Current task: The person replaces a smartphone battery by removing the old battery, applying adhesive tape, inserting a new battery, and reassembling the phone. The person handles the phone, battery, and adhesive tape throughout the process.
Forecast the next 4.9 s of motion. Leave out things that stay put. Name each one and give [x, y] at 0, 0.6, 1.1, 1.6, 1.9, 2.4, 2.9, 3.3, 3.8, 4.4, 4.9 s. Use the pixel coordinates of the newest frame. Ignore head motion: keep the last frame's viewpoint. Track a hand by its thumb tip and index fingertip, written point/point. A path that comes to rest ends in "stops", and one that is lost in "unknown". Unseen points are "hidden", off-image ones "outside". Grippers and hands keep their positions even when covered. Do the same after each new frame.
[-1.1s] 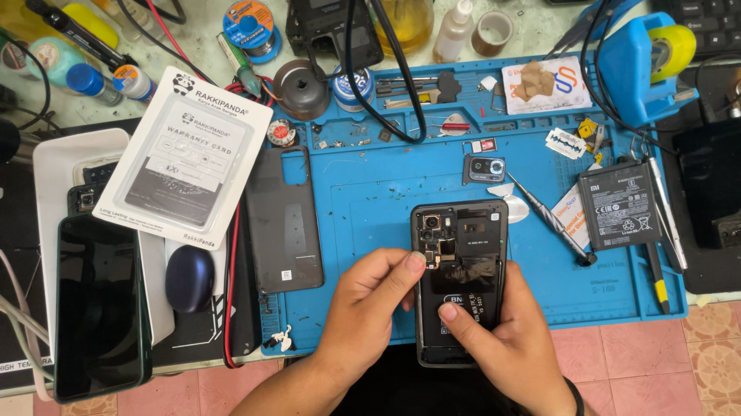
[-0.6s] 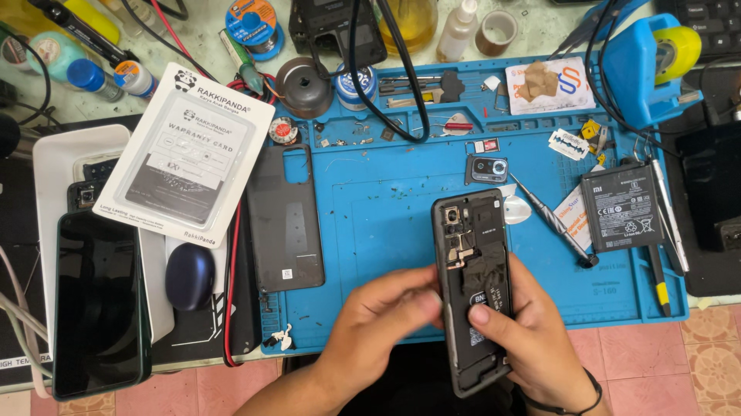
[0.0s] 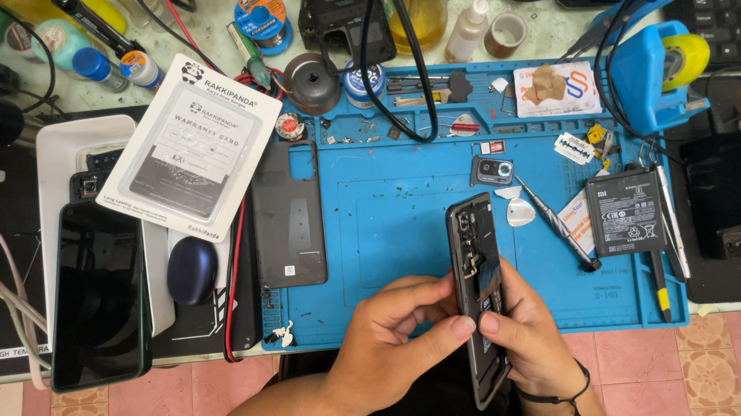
black smartphone with back cover removed: [479, 298] [491, 285] [486, 288] [498, 275] [495, 269] [499, 261] [423, 223] [416, 223] [421, 222] [416, 220] [468, 279]
left hand: [458, 329]/[464, 280] [443, 309]/[459, 300] [466, 327]/[475, 296] [451, 313]/[468, 307] [438, 304]/[465, 297] [447, 307]/[462, 297] [430, 283]/[423, 251] [430, 276]/[416, 233] [433, 266]/[418, 238] [433, 269]/[414, 239] [460, 320]/[464, 263]
right hand: [485, 313]/[460, 263] [473, 313]/[490, 253] [485, 303]/[480, 245] [495, 295]/[499, 244] [493, 292]/[498, 250] [490, 281]/[499, 242] [483, 294]/[485, 302] [480, 297]/[484, 314] [467, 306]/[453, 301] [438, 324]/[432, 333] [533, 277]/[478, 273]

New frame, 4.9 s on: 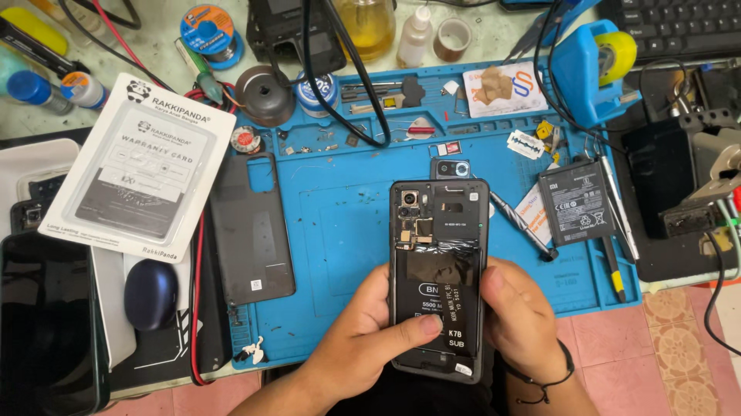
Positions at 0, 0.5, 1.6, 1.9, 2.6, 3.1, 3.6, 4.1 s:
black smartphone with back cover removed: [438, 281] [453, 302] [420, 267] [417, 262] [408, 266] [378, 258] [380, 257] [383, 262]
left hand: [430, 322]/[433, 265] [436, 336]/[443, 279] [418, 309]/[413, 265] [418, 303]/[409, 260] [407, 287]/[392, 235] [377, 259]/[373, 235] [380, 255]/[373, 234] [381, 259]/[376, 242]
right hand: [499, 274]/[449, 274] [546, 242]/[477, 233] [463, 229]/[473, 208] [459, 228]/[465, 203] [465, 331]/[399, 265] [419, 323]/[441, 310] [405, 291]/[453, 306] [406, 291]/[451, 304]

